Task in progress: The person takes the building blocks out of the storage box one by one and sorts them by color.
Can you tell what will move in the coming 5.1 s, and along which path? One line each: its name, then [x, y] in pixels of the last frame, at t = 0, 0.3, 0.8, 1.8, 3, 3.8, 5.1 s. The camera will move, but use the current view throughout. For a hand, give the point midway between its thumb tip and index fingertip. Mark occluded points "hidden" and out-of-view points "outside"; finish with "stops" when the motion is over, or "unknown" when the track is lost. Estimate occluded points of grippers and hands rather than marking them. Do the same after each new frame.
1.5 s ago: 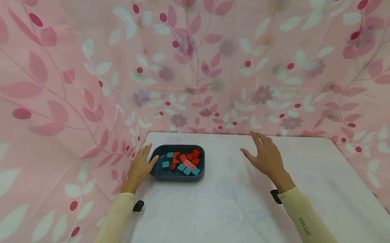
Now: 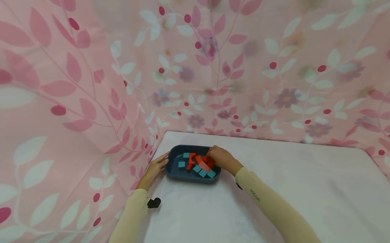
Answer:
red cube block: [210, 155] [210, 154] [233, 147] [239, 162] stops
red cube block: [211, 163] [211, 163] [211, 163] [211, 163] [211, 165] [209, 164] [240, 153]
right hand: [209, 160] [209, 158] [230, 150] [236, 163] [207, 160] [208, 166] [236, 155]

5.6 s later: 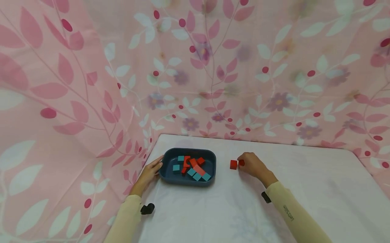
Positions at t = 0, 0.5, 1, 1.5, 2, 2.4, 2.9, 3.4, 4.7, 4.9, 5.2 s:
red cube block: [200, 161] [200, 161] [200, 161] [200, 161] [200, 161] [200, 160] [200, 161] [200, 159] [244, 159] [249, 162] [249, 164]
right hand: [238, 164] [236, 165] [235, 166] [231, 160] [207, 156] [198, 163] [199, 165] [199, 161] [241, 163] [245, 165] [247, 166]

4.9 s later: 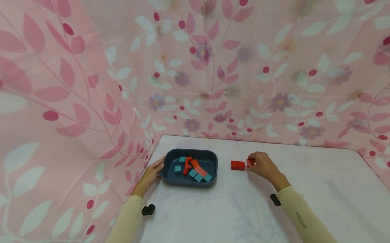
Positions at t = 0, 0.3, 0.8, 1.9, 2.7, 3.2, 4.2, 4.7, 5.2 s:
flat red rectangular block: [201, 171] [201, 171] [201, 171] [201, 171] [201, 171] [199, 170] [201, 170] [209, 162] [239, 160]
right hand: [247, 165] [248, 167] [247, 167] [237, 160] [205, 165] [199, 172] [198, 172] [206, 163] [236, 162]

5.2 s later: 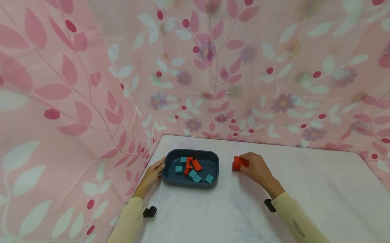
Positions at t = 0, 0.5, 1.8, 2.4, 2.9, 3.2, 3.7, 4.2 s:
flat red rectangular block: [241, 161] [258, 166] [259, 171] stops
right hand: [238, 163] [257, 167] [258, 172] [255, 170] [220, 161] [202, 162] [194, 166] [194, 168]

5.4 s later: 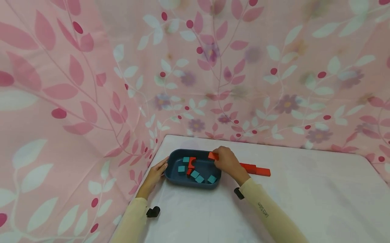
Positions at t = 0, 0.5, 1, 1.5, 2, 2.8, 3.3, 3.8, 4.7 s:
flat red rectangular block: [213, 156] [242, 156] [263, 164] [276, 170] [275, 172] [274, 172] [278, 174] stops
right hand: [212, 158] [241, 158] [263, 166] [276, 173] [276, 175] [271, 170] [239, 157] [205, 154] [189, 163]

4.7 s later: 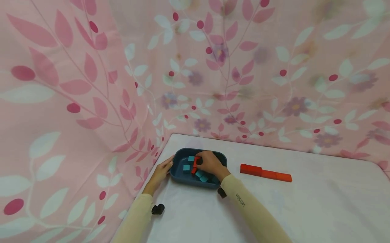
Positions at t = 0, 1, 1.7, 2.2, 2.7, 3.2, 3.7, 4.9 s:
red arch block: [197, 161] [197, 162] [201, 161] [212, 161] [237, 163] [265, 169] [292, 177] [296, 178]
right hand: [195, 162] [194, 164] [200, 162] [210, 162] [236, 163] [265, 171] [290, 178] [298, 180]

